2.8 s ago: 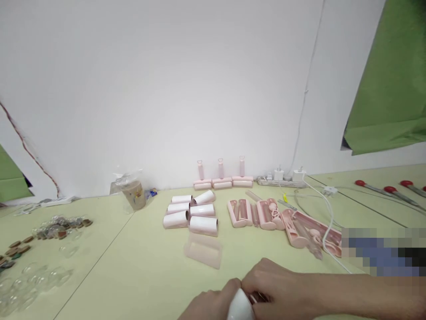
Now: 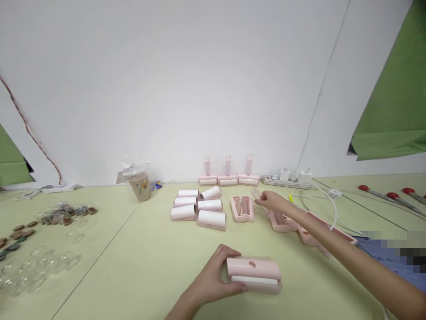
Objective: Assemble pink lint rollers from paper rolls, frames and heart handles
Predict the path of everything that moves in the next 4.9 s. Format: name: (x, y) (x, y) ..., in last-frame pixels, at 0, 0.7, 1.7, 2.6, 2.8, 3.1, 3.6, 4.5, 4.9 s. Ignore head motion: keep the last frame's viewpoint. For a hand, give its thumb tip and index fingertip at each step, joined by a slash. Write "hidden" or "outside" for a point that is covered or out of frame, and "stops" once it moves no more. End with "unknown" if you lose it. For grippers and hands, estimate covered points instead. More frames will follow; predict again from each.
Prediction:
pink roller frame: (254, 267) (253, 265) (259, 275) (253, 273) (259, 274) (260, 274) stops
translucent pink handle tube: (266, 207) (256, 246) (257, 249) (248, 256) (247, 247) (248, 246) (248, 247) stops
pink heart cap: (285, 207) (285, 207) (285, 207) (285, 203) (281, 195) (254, 219) (249, 232) stops
left hand: (244, 292)/(240, 256) (245, 287)/(240, 254) (238, 273)/(241, 225) (265, 240)/(263, 236) (263, 241)/(253, 253) (262, 243)/(252, 254) (265, 254)/(252, 257) (225, 224)/(256, 261) (233, 227)/(256, 256)
right hand: (252, 199)/(256, 201) (253, 248)/(255, 248) (257, 264)/(251, 257) (279, 207)/(283, 208) (275, 194)/(278, 197) (250, 214)/(246, 215) (244, 238)/(245, 229) (248, 236)/(239, 240) (248, 237)/(250, 247)

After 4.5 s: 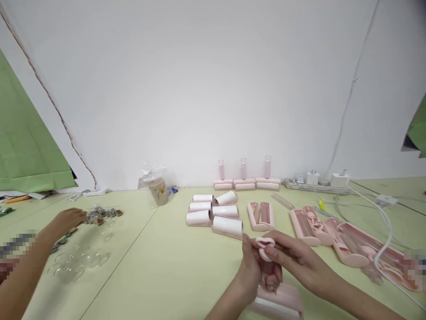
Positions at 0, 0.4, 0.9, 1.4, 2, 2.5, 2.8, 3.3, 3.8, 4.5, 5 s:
white paper roll: (277, 309) (278, 311) (282, 311) hidden hidden (281, 318) (276, 314) (268, 309) (224, 185) (224, 191) (224, 191)
pink roller frame: (282, 297) (284, 298) (278, 295) (277, 295) (270, 295) (280, 301) (280, 301) (280, 301) (224, 179) (224, 186) (224, 186)
translucent roller cover: (275, 315) (276, 316) hidden hidden hidden outside (258, 269) (236, 217) (223, 188) hidden hidden
translucent pink handle tube: (268, 268) (268, 266) hidden hidden hidden hidden hidden (270, 282) (225, 166) (222, 175) (222, 175)
pink heart cap: (266, 246) (268, 246) (267, 247) (268, 247) (268, 252) (266, 251) (270, 254) (271, 257) (225, 152) (222, 165) (222, 165)
white paper roll: (198, 217) (198, 217) (198, 217) (198, 217) (198, 217) (198, 217) (198, 217) (198, 217) (198, 217) (195, 216) (281, 246)
translucent roller cover: (198, 223) (198, 223) (198, 223) (198, 223) (198, 223) (198, 223) (198, 223) (198, 223) (198, 223) (194, 223) (272, 256)
left hand: (240, 234)/(277, 279) (249, 238)/(277, 274) (271, 250)/(269, 251) (265, 253)/(270, 254) (265, 247)/(273, 263) (250, 253)/(270, 284) unknown
right hand: (265, 250)/(256, 253) (265, 252)/(269, 263) (265, 254)/(267, 266) (255, 251)/(241, 253) (256, 257)/(248, 266) (254, 260)/(233, 251) (253, 263)/(254, 301) (268, 277)/(259, 258) (223, 156)/(222, 153) (224, 172)/(224, 166) (276, 232)/(261, 240)

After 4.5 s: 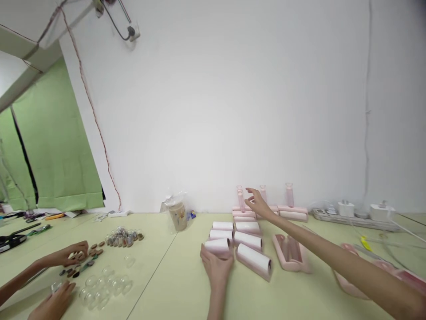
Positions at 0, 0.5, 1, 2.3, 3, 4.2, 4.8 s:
white paper roll: (217, 246) (322, 290) (330, 307) outside outside outside outside
translucent roller cover: (217, 254) (311, 302) (251, 281) (251, 301) stops
round pink end cap: hidden hidden hidden (307, 300) (320, 292) outside outside
left hand: (228, 253)/(202, 244) (320, 308)/(306, 241) (261, 292)/(238, 265) (314, 313)/(313, 309) (292, 289)/(316, 309) (284, 293)/(314, 308) (279, 279)/(306, 308)
right hand: (244, 198)/(243, 193) (312, 272)/(295, 281) (314, 286)/(305, 291) (312, 299)/(296, 292) (322, 286)/(311, 286) outside (292, 226)/(290, 222)

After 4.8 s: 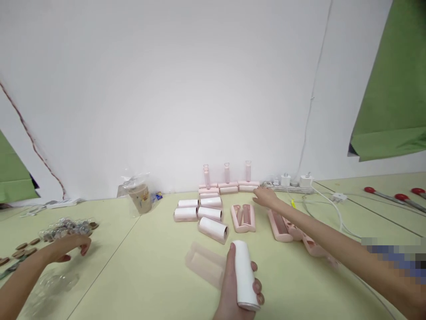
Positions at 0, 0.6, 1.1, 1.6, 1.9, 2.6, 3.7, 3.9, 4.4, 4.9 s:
white paper roll: (245, 274) (246, 275) (247, 275) (248, 277) (247, 277) (248, 276) (260, 281) (267, 297) (269, 307) (255, 276)
round pink end cap: (248, 307) (249, 306) (251, 306) (253, 306) (252, 306) (256, 301) hidden hidden hidden hidden
pink roller frame: (280, 227) (280, 227) (274, 216) (275, 237) (275, 232) (269, 280) (276, 277) (285, 299) (287, 302) (270, 269)
left hand: (231, 242)/(249, 260) (235, 244)/(253, 264) (236, 246)/(248, 260) (236, 247)/(246, 260) (236, 247)/(247, 260) (231, 244)/(253, 252) (283, 305)/(269, 265) outside/(276, 292) outside/(273, 306) (273, 301)/(251, 246)
right hand: (247, 197)/(246, 194) (259, 226)/(250, 202) (269, 218)/(259, 204) (276, 256)/(266, 234) (275, 247)/(269, 235) (262, 316)/(252, 261) (281, 286)/(282, 283) (290, 313)/(285, 306) (296, 312)/(290, 317) (272, 283)/(255, 270)

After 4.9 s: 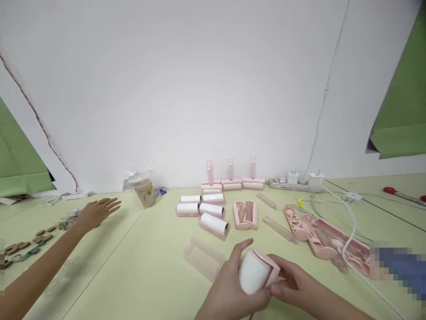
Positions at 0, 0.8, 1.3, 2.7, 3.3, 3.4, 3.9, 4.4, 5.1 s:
white paper roll: (254, 274) (266, 267) (251, 286) (260, 290) (258, 298) (259, 298) (248, 293) (246, 288) (246, 292)
translucent roller cover: (204, 259) (245, 279) (254, 297) (261, 298) (263, 303) (261, 305) (249, 300) stops
pink roller frame: (269, 268) (270, 249) (253, 271) (258, 276) (250, 289) (254, 283) (246, 277) (251, 276) (251, 279)
translucent pink handle tube: (279, 228) (279, 228) (279, 228) (260, 257) (260, 262) (257, 264) (243, 261) (241, 253) (244, 252)
left hand: (270, 300)/(251, 244) (236, 298)/(225, 263) (253, 314)/(235, 272) (247, 300)/(237, 265) (257, 318)/(241, 291) (245, 312)/(235, 279) (232, 295)/(216, 225) (259, 254)/(255, 261) (260, 255)/(258, 262)
right hand: (270, 282)/(254, 267) (268, 256)/(258, 242) (259, 285)/(239, 266) (257, 258)/(264, 257) (256, 270)/(258, 257) (267, 264)/(260, 240) (305, 196)/(305, 196) (342, 248)/(341, 251) (302, 214)/(312, 218)

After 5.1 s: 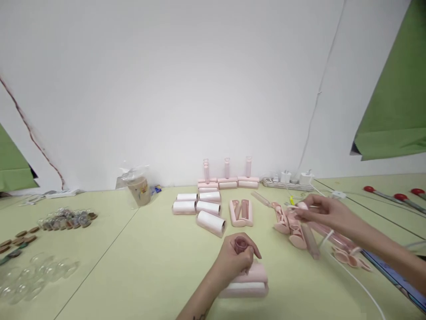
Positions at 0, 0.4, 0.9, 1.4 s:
pink heart cap: (298, 209) (249, 207) (249, 224) (244, 233)
left hand: (258, 251)/(256, 258) (259, 249)/(256, 257) (257, 250)/(255, 259) (250, 265)/(247, 253)
right hand: (296, 211)/(304, 215) (256, 205)/(254, 205) (242, 232)/(243, 229) (239, 239)/(242, 245)

